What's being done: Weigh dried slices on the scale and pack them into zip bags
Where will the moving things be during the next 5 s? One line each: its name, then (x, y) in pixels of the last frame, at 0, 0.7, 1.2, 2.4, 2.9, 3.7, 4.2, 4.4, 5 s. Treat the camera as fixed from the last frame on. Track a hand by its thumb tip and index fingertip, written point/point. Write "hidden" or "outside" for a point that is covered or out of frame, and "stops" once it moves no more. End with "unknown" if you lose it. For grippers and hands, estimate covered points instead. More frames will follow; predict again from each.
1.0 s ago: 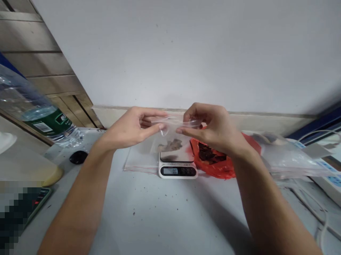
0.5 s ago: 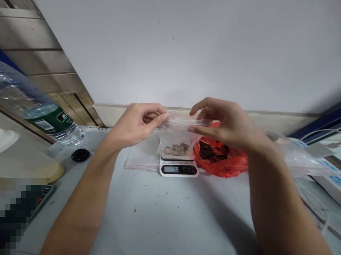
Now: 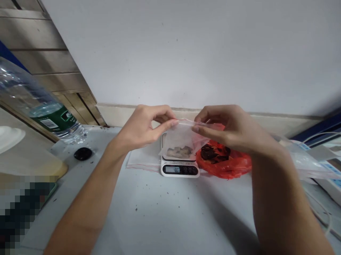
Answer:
clear zip bag: (181, 140) (178, 138) (201, 132) (291, 151) stops
handful of dried slices: hidden hidden hidden hidden hidden (228, 140) (234, 146) (221, 166) (182, 145)
left hand: (178, 123)/(176, 128) (168, 121)/(164, 127) (230, 103)/(223, 115) (201, 153)/(212, 131) (203, 152)/(213, 137) (178, 143)/(186, 127) (168, 146)/(173, 130) (166, 145)/(167, 130) (161, 147)/(162, 134)
right hand: (187, 129)/(198, 133) (194, 123)/(201, 130) (218, 136)/(212, 131) (205, 162)/(193, 144) (214, 153)/(207, 156) (221, 143)/(206, 140) (221, 156)/(217, 151) (212, 180)/(199, 169) (190, 150)/(166, 141)

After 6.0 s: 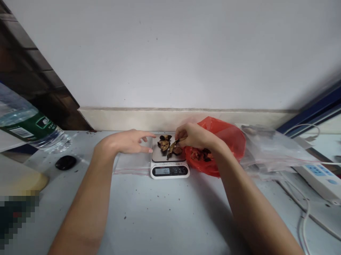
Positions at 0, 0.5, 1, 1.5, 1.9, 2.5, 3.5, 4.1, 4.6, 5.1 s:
clear zip bag: hidden hidden hidden (135, 163) (132, 158) (137, 149) (154, 128) (143, 143) (146, 142) (150, 141)
handful of dried slices: (169, 146) (168, 144) (168, 144) (168, 144) (168, 144) (168, 144) (168, 144) (165, 143) (165, 142) (165, 137)
left hand: (153, 152)/(155, 137) (147, 153)/(148, 143) (139, 172)/(141, 160) (140, 173)/(142, 159) (137, 161)/(138, 162) (143, 145)/(147, 133) (169, 147)/(161, 106) (152, 156)/(150, 137) unknown
right hand: (181, 145)/(175, 143) (179, 140)/(172, 136) (201, 144)/(195, 144) (184, 144)/(175, 141) (182, 151)/(176, 150) (169, 140)/(159, 139) (159, 122)/(167, 122) (160, 145)/(158, 132) (163, 150)/(160, 144) (163, 146)/(158, 139)

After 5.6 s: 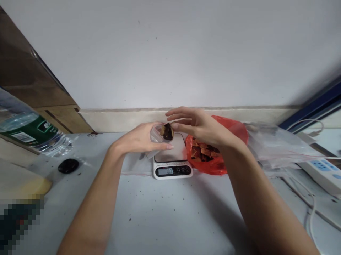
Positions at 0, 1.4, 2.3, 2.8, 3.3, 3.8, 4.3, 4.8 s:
clear zip bag: (158, 140) (179, 139) (296, 113) (276, 136) stops
handful of dried slices: (167, 132) (177, 149) (275, 119) hidden hidden hidden hidden hidden
handful of dried slices: hidden hidden hidden hidden hidden (209, 138) (174, 135) (169, 145)
left hand: (175, 146)/(171, 132) (177, 117)/(175, 125) outside (240, 136)/(230, 145) (172, 140)/(164, 148) (156, 140)/(155, 143) (146, 152)/(146, 150) (140, 177)/(143, 160)
right hand: (170, 128)/(165, 119) (180, 121)/(187, 129) (310, 106)/(276, 109) (286, 145)/(268, 124) (201, 153)/(207, 147) (211, 143)/(204, 144) (178, 142)/(167, 143) (169, 145)/(161, 137)

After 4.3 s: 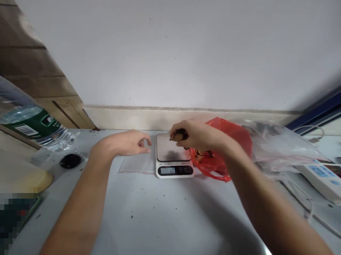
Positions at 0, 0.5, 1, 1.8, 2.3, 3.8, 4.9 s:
clear zip bag: (137, 160) (136, 160) (131, 151) (138, 155) (137, 155) (156, 138) (152, 135)
handful of dried slices: (180, 135) (173, 145) stops
tan dried slice: hidden hidden hidden hidden (194, 139) hidden (178, 144)
left hand: (149, 151)/(149, 148) (142, 175)/(145, 159) (136, 153)/(141, 152) (138, 159)/(147, 153) (133, 158)/(145, 151) (163, 136)/(149, 120) (160, 151)/(160, 118)
right hand: (181, 142)/(171, 143) (172, 144)/(164, 136) (196, 131)/(191, 132) (203, 154)/(204, 154) (199, 144)/(193, 141) (162, 139)/(161, 143) (181, 141)/(181, 137)

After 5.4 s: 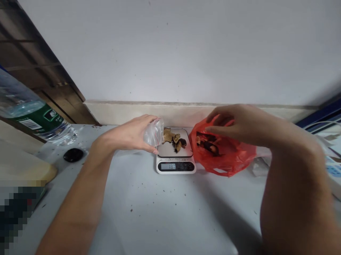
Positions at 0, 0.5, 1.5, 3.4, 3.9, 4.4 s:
clear zip bag: (153, 135) (147, 133) (152, 140) (148, 141) stops
left hand: (161, 153)/(161, 123) (154, 149)/(155, 123) (156, 155)/(160, 133) (151, 156)/(156, 136) stops
right hand: (207, 131)/(205, 130) (177, 132)/(175, 132) (184, 145)/(176, 139) (173, 133)/(174, 132) (182, 152)/(177, 146) (181, 141)/(180, 141)

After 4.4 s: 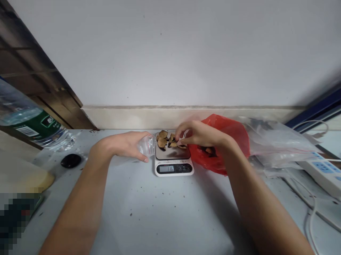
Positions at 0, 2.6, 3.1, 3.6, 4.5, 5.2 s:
clear zip bag: (146, 147) (143, 146) (143, 141) (144, 144) (149, 131) (149, 134)
handful of dried slices: (170, 142) (165, 141) (164, 141) (168, 142) (139, 147) (141, 150)
left hand: (150, 161)/(153, 141) (148, 159)/(151, 140) (150, 154)/(149, 133) (148, 155)/(150, 137) (163, 141)/(156, 121) (154, 143)/(154, 121)
right hand: (178, 143)/(177, 144) (183, 148)/(184, 150) (160, 129)/(162, 131) (168, 141)/(164, 139) (170, 121)/(162, 121) (165, 135)/(154, 135)

